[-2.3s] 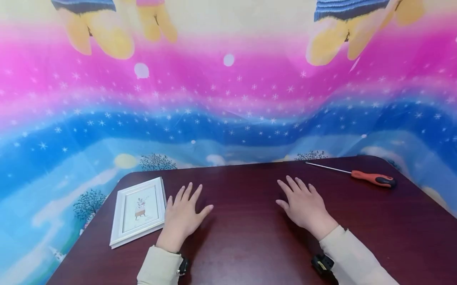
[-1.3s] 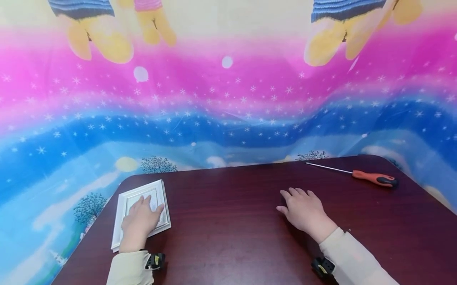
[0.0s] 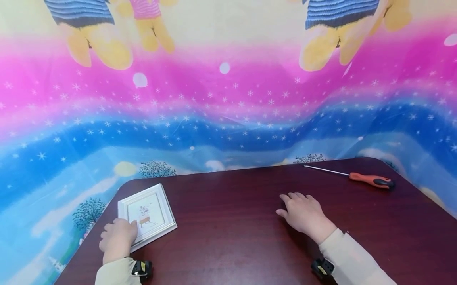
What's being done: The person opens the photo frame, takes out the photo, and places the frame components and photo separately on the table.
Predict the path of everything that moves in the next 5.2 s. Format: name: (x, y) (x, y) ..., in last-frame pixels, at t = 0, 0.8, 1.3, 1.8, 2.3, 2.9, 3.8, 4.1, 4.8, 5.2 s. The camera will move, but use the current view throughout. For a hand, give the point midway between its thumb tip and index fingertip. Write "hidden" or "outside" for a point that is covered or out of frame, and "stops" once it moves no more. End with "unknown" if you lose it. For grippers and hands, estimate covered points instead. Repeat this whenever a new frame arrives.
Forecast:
white photo frame: (145, 217) (161, 212) (167, 211) (173, 209) (181, 206) (191, 203) (210, 198) (215, 200) (235, 195) (242, 194)
left hand: (126, 228) (137, 223) (144, 221) (152, 220) (160, 220) (172, 217) (194, 212) (200, 213) (219, 206) (225, 205)
right hand: (282, 206) (282, 206) (282, 205) (285, 203) (291, 206) (298, 205) stops

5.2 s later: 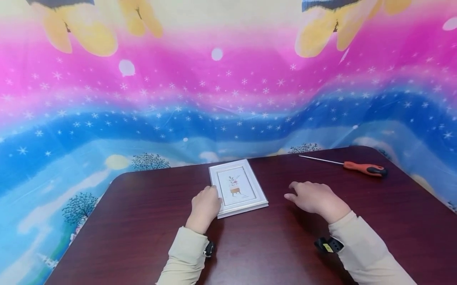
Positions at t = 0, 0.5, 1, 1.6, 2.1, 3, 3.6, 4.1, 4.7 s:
white photo frame: (236, 187) (240, 186) (240, 186) (239, 187) (238, 186) (237, 182) (236, 180) (230, 179) (225, 180)
left hand: (220, 197) (222, 197) (222, 197) (220, 200) (219, 203) (215, 187) (215, 179) (208, 174) (205, 169)

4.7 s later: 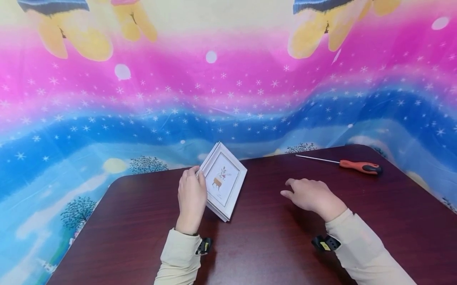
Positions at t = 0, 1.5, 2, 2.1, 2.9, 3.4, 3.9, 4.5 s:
white photo frame: (221, 180) (230, 169) (240, 172) (240, 173) (237, 187) (238, 190) (240, 193) (240, 194)
left hand: (202, 170) (225, 174) (240, 181) (242, 182) (251, 200) (254, 209) (253, 216) (254, 218)

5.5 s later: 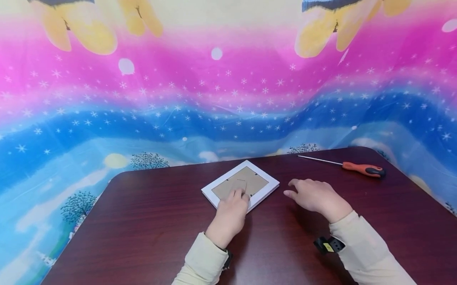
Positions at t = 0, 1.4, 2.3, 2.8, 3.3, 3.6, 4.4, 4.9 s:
left hand: (246, 207) (237, 202) (231, 192) stops

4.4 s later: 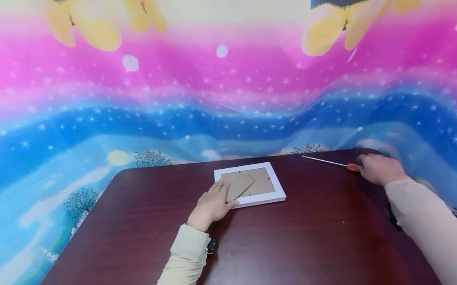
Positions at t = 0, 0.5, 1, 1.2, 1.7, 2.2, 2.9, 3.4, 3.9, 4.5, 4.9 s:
orange and black screwdriver: (354, 168) (354, 168) (356, 168) (356, 168) (355, 169) (357, 167) (351, 168) (338, 171) (310, 172) (279, 183) (275, 182)
right hand: (364, 166) (363, 170) (358, 172) (358, 171) (358, 171) (360, 170) (354, 169) (342, 170) (316, 171) (287, 181) (283, 180)

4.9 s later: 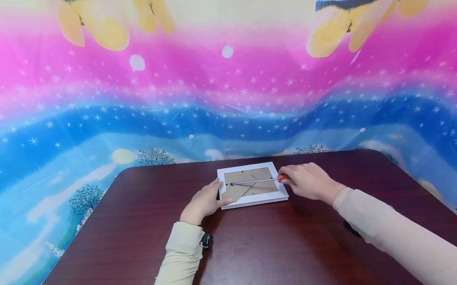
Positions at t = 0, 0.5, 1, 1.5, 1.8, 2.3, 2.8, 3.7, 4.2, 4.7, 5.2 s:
orange and black screwdriver: (283, 178) (280, 176) (278, 175) (274, 167) (268, 164) (265, 164) (269, 164) (237, 154) (229, 157) (253, 164) (267, 170)
right hand: (286, 180) (283, 179) (280, 177) (278, 169) (273, 165) (272, 166) (272, 166) (238, 166) (229, 173) (254, 171) (278, 172)

